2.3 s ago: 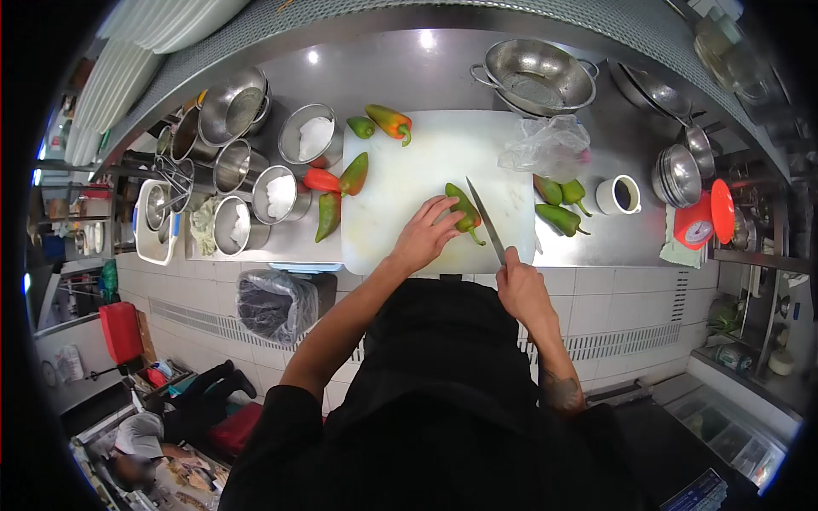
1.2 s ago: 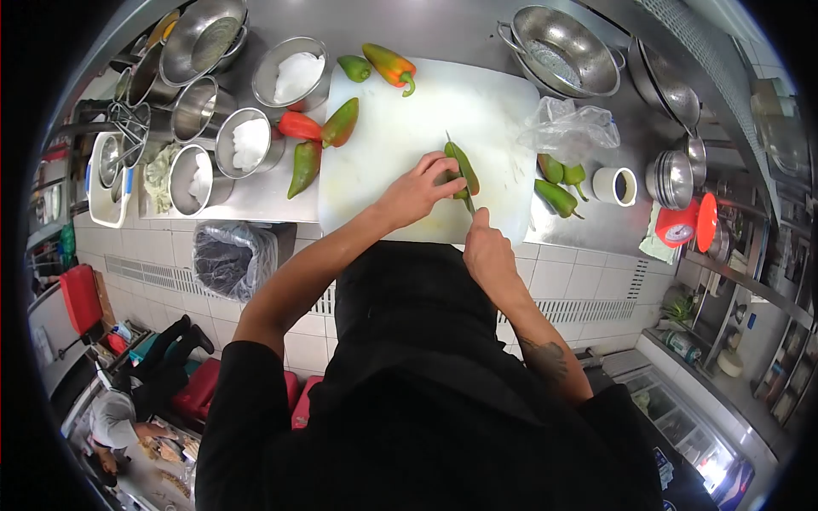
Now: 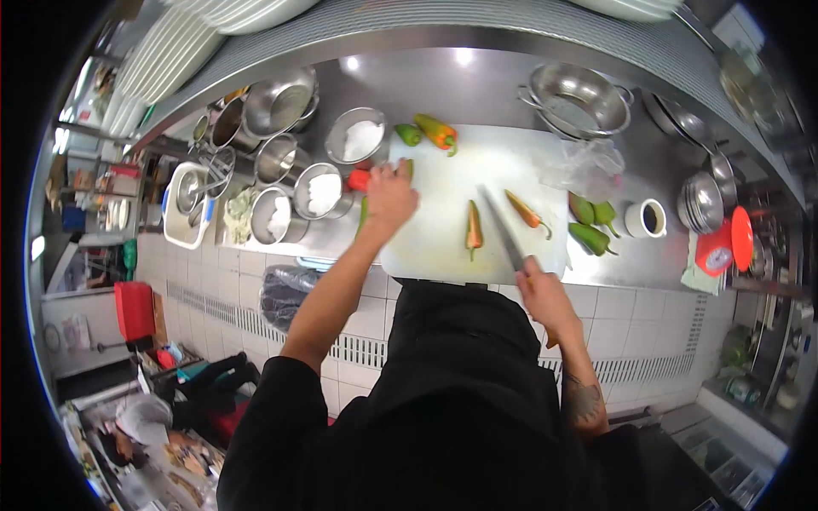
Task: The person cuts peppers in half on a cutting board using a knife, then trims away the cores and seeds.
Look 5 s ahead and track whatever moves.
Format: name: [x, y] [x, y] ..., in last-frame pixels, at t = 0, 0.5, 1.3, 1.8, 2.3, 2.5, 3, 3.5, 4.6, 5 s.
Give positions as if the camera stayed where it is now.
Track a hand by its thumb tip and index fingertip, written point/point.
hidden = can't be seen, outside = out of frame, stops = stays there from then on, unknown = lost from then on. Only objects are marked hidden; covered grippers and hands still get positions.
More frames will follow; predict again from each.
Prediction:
chef's knife with yellow handle: [509, 243] [509, 250] [501, 265] [484, 243] [479, 248] [459, 262] [457, 273] [500, 254] [491, 262] [483, 254]
green-brown pepper: [404, 170] [468, 228] [478, 234] [477, 232] [480, 229] [480, 229] [480, 229] [498, 221] [495, 210] [495, 210]
long green and red pepper: [363, 212] [363, 212] [363, 212] [363, 212] [370, 207] [368, 208] [383, 228] [474, 244] stops
left hand: [412, 190]/[401, 162] [474, 221]/[455, 212] [469, 244]/[474, 230] [460, 245]/[474, 234] [374, 211]/[363, 192] [379, 213]/[360, 202] [388, 228]/[384, 213] [463, 251]/[482, 232] [462, 247]/[467, 233] [463, 248]/[468, 235]
right hand: [524, 274]/[531, 270] [513, 277]/[519, 272] [519, 297]/[525, 294] [494, 268]/[501, 266] [495, 282]/[503, 277] [478, 289]/[485, 284] [474, 299]/[478, 292] [510, 275]/[516, 272] [513, 299]/[516, 292] [501, 285]/[501, 276]

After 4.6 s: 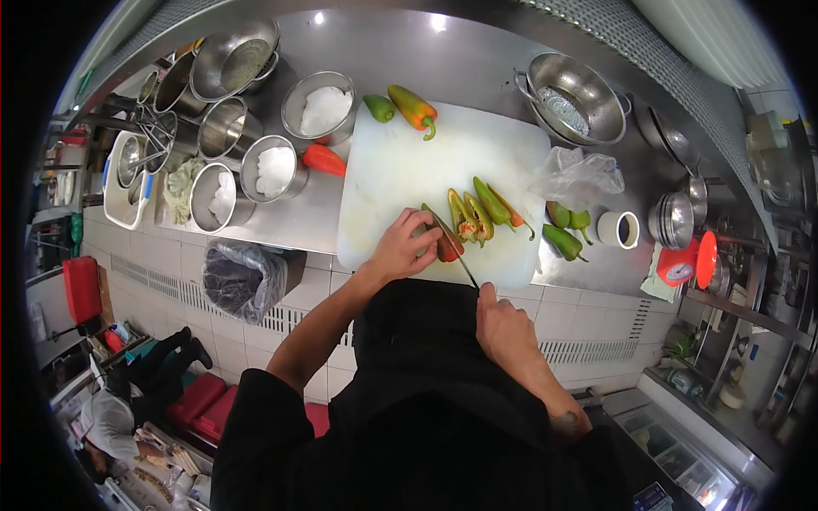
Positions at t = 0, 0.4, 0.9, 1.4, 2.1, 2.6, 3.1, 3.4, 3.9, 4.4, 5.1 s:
chef's knife with yellow handle: [465, 268] [456, 256] [466, 232] [437, 266] [454, 251] [452, 257] [454, 252] [451, 250] [436, 228] [444, 261] [421, 265]
long green and red pepper: [444, 239] [444, 238] [448, 232] [465, 224] stops
small green pepper: [378, 107] [378, 107] [378, 107] [378, 107] [423, 225] [427, 231] [434, 232] [435, 234] [437, 231] [441, 226] [441, 226]
orange and green pepper: [413, 107] [413, 107] [413, 107] [413, 107] [413, 107] [413, 107] [413, 107] [413, 107] [413, 107] [426, 116] [404, 227]
left hand: [432, 246]/[440, 232] [433, 247]/[440, 234] [430, 231]/[437, 220] [367, 141]/[382, 116] [419, 243]/[415, 223] [415, 243]/[423, 228] [420, 244]/[430, 230] [415, 246]/[430, 232] [416, 244]/[432, 232] [409, 118]/[432, 98] [399, 246]/[427, 218]
right hand: [487, 310]/[490, 303] [473, 293]/[475, 283] [478, 268]/[484, 265] [458, 294]/[465, 287] [465, 278]/[475, 275] [474, 294]/[480, 290] [476, 296]/[481, 286] [469, 289]/[475, 284] [448, 264]/[454, 258] [465, 293]/[471, 284] [430, 284]/[433, 276]

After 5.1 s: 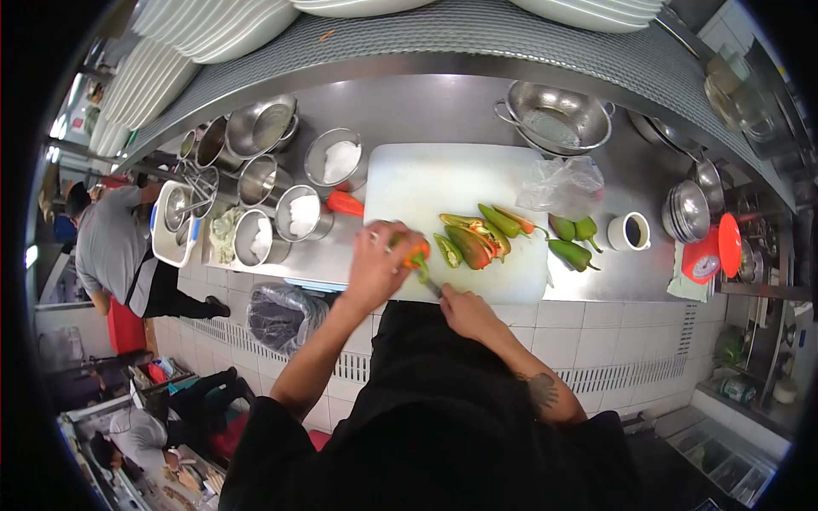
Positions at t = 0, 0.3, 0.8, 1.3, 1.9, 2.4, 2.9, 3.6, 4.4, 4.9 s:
chef's knife with yellow handle: [433, 287] [452, 263] [449, 282] [443, 280] [456, 265] [466, 253] [416, 312] [443, 265] [436, 287] [437, 289]
small green pepper: [447, 250] [437, 218] [448, 207] stops
orange and green pepper: [409, 250] [429, 256] [430, 256] [432, 255] [438, 253] [440, 247] [440, 247] [441, 222] [437, 215] [437, 215]
red pepper: [345, 203] [345, 203] [345, 203] [345, 203] [345, 203] [345, 203] [335, 199] [404, 245] [408, 261] [410, 260]
left hand: [404, 267]/[422, 238] [423, 277]/[440, 258] [420, 278]/[426, 259] [420, 277]/[426, 259] [428, 285]/[431, 263] [368, 246]/[367, 242] [356, 211]/[360, 194] [405, 256]/[400, 233] [405, 279]/[406, 267] [406, 276]/[409, 263]
right hand: [442, 303]/[446, 297] [463, 288]/[471, 284] [467, 317]/[474, 312] [461, 316]/[464, 306] [459, 300]/[458, 286] [476, 289]/[482, 281] [444, 331]/[452, 324] [453, 287]/[459, 289] [455, 313]/[465, 310] [464, 321]/[466, 312]

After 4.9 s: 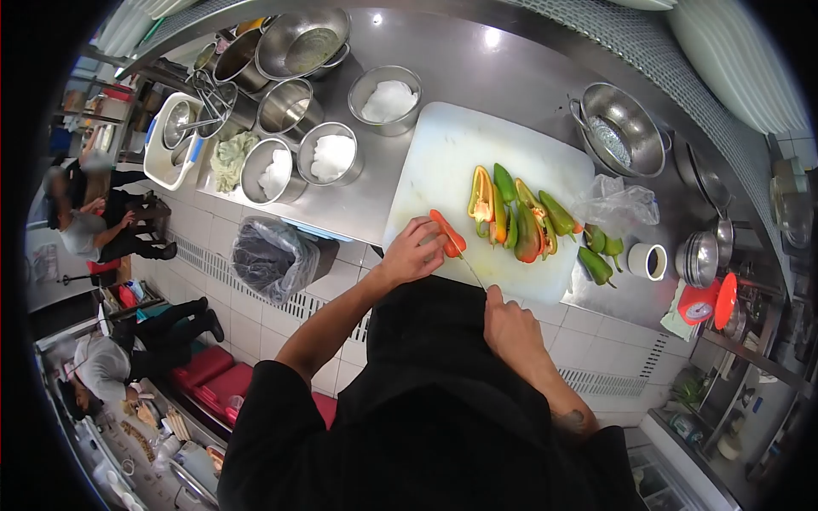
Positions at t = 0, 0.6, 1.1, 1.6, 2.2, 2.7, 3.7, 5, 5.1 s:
chef's knife with yellow handle: [474, 273] [462, 259] [491, 233] [436, 277] [446, 254] [454, 236] [445, 267] [452, 234] [449, 235]
red pepper: [447, 235] [448, 235] [466, 229] [483, 255] [483, 255] [466, 219] [473, 220] stops
stubby dark green pepper: [594, 238] [594, 238] [594, 238] [601, 245] [529, 223] [434, 223] [434, 227] [421, 235] [424, 233]
left hand: [438, 250]/[447, 238] [439, 252]/[448, 239] [446, 231]/[453, 214] [600, 247]/[604, 245] [532, 246]/[527, 202] [412, 224]/[404, 211] [425, 244]/[433, 229] [426, 223]/[416, 212] [426, 221]/[419, 213]
right hand: [496, 314]/[499, 304] [476, 291]/[479, 282] [497, 269]/[503, 262] [457, 304]/[453, 295] [467, 280]/[467, 265] [461, 266]/[469, 263] [448, 305]/[456, 306] [455, 267]/[466, 268] [453, 269]/[463, 269]

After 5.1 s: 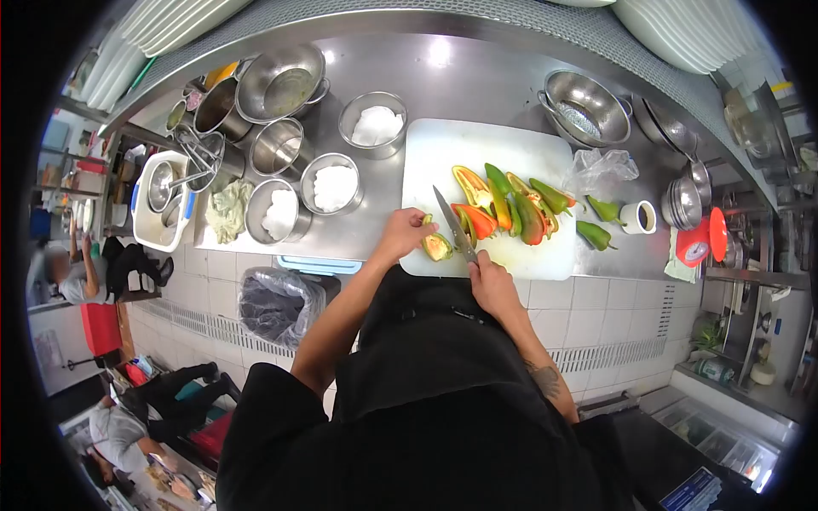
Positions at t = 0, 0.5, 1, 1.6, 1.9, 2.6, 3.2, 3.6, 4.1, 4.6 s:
chef's knife with yellow handle: [460, 235] [462, 261] [470, 269] [463, 263] [461, 259] [464, 253] [467, 254] [463, 256] [463, 262] [458, 243]
stubby dark green pepper: [435, 240] [420, 207] [416, 213] stops
left hand: [436, 228]/[426, 223] [421, 207]/[413, 190] [412, 226]/[410, 206] [415, 228]/[413, 209] [414, 224]/[413, 206] [417, 224]/[417, 206] [417, 223]/[420, 205] [418, 223]/[422, 206] [418, 223]/[420, 205] [429, 208]/[425, 198]
right hand: [471, 265]/[480, 263] [482, 290]/[482, 268] [481, 293]/[480, 261] [473, 277]/[471, 250] [471, 273]/[469, 247] [476, 264]/[471, 239] [483, 265]/[475, 240] [478, 270]/[469, 245] [481, 276]/[470, 252] [489, 267]/[466, 232]

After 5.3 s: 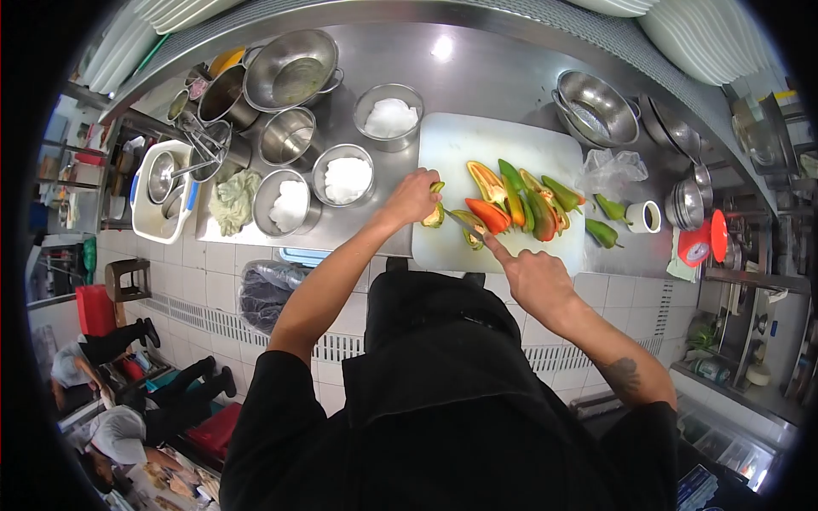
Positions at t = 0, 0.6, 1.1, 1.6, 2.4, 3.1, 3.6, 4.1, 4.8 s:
chef's knife with yellow handle: [481, 235] [479, 236] [480, 237] [476, 239] [480, 252] [495, 258] [478, 265] [480, 260] [480, 258]
left hand: [439, 196]/[435, 186] [439, 196]/[437, 185] [440, 197]/[440, 186] [442, 201]/[441, 190] [435, 204]/[436, 189] [420, 199]/[417, 186] [425, 199]/[422, 188] stops
right hand: [523, 276]/[496, 233] [521, 271]/[489, 231] [522, 271]/[493, 232] [512, 270]/[482, 228] [507, 277]/[489, 243] [517, 282]/[507, 251] [495, 295]/[490, 264] [496, 293]/[494, 262] [501, 288]/[496, 257]

